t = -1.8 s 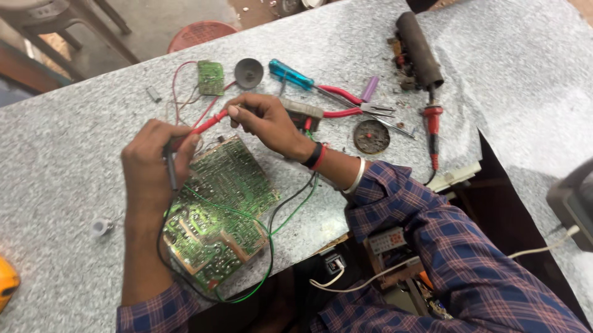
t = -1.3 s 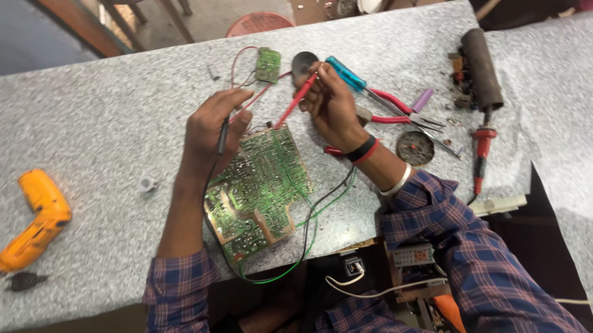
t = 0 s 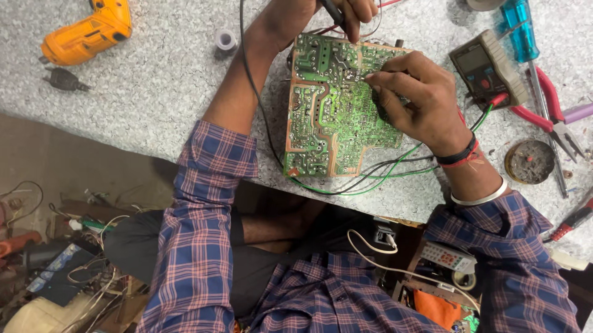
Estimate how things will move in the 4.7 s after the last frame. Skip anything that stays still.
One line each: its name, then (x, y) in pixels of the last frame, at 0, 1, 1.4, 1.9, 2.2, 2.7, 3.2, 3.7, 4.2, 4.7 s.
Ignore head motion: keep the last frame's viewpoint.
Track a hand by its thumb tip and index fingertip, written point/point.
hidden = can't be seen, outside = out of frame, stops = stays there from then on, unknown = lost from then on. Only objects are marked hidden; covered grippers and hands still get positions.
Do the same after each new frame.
black multimeter probe: (331, 8) (345, 11) (345, 15) (347, 15) (341, 11) (333, 6) outside outside outside outside
red multimeter probe: (400, 82) (389, 97) (387, 97) (382, 108) (381, 112) hidden hidden hidden hidden hidden
left hand: outside/(360, 10) outside/(368, 18) outside/(367, 22) outside/(365, 24) unknown
right hand: (381, 85)/(373, 79) (364, 106)/(353, 99) (364, 106)/(353, 100) (360, 115)/(343, 111) (357, 122)/(338, 113) (378, 95)/(362, 85) (349, 103)/(332, 94) (343, 96)/(329, 88) (350, 89)/(332, 79) (388, 70)/(370, 61)

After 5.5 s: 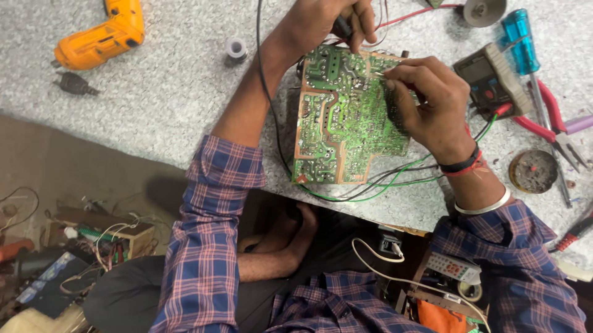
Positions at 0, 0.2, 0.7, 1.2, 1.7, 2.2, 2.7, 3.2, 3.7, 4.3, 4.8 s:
black multimeter probe: (337, 20) (332, 15) (331, 20) (329, 23) (327, 23) (334, 19) (334, 20) (337, 18) (315, 4) (295, 1) (286, 14)
red multimeter probe: (419, 88) (416, 96) (413, 100) (456, 70) (445, 76) (427, 91) (424, 94) (408, 109) hidden hidden hidden
left hand: outside/(367, 30) outside/(365, 32) outside/(362, 31) outside/(357, 32) outside/(356, 33) outside/(362, 31) outside/(363, 28) outside/(365, 26) outside/(354, 27) outside/(331, 27) outside/(309, 33)
right hand: (393, 80)/(391, 77) (390, 85)/(388, 78) (390, 86)/(390, 84) (437, 53)/(428, 49) (423, 58)/(415, 55) (410, 74)/(394, 65) (409, 80)/(391, 71) (388, 100)/(371, 94) (379, 103)/(364, 100) (363, 109)/(354, 98) (353, 113)/(342, 98)

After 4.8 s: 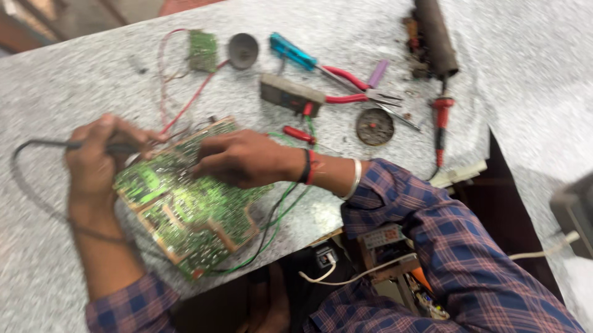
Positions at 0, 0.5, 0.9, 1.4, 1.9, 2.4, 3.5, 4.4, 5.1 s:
black multimeter probe: (104, 147) (93, 162) (85, 157) (90, 142) (102, 132) (100, 129) (105, 126) (125, 126) (144, 116)
red multimeter probe: hidden hidden hidden hidden hidden hidden hidden (261, 91) (250, 118)
left hand: (104, 117)/(139, 144) (89, 142)/(116, 169) (91, 132)/(124, 158) (109, 113)/(141, 134) (119, 101)/(153, 126) (118, 100)/(151, 123) (117, 98)/(149, 120) (127, 100)/(163, 121) (136, 91)/(171, 110)
right hand: (217, 178)/(196, 176) (201, 187)/(184, 189) (203, 185)/(186, 186) (219, 174)/(198, 173) (223, 165)/(203, 168) (222, 166)/(201, 168) (222, 157)/(196, 158) (240, 94)/(230, 90) (222, 120)/(218, 119)

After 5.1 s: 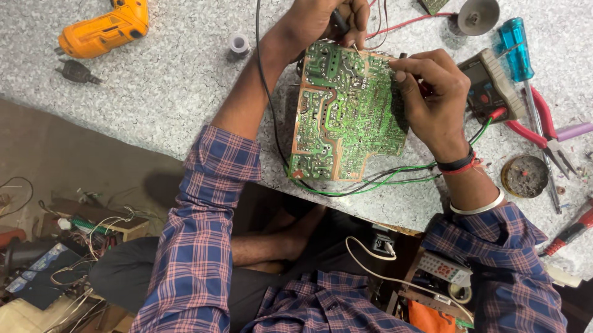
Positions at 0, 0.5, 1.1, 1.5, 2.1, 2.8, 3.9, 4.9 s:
black multimeter probe: (335, 15) (332, 11) (313, 1) outside outside outside outside outside
red multimeter probe: (423, 87) (435, 83) (432, 76) (425, 77) hidden hidden (425, 69) (427, 69)
left hand: outside/(358, 26) outside/(358, 26) outside/(348, 26) outside/(340, 25) outside/(326, 26) outside/(317, 27) outside/(344, 21) outside/(341, 22)
right hand: (398, 70)/(396, 66) (411, 63)/(407, 59) (413, 63)/(406, 54) (407, 64)/(400, 54) (397, 66)/(393, 53) (394, 66)/(390, 53) (407, 58)/(401, 48) (411, 59)/(405, 46)

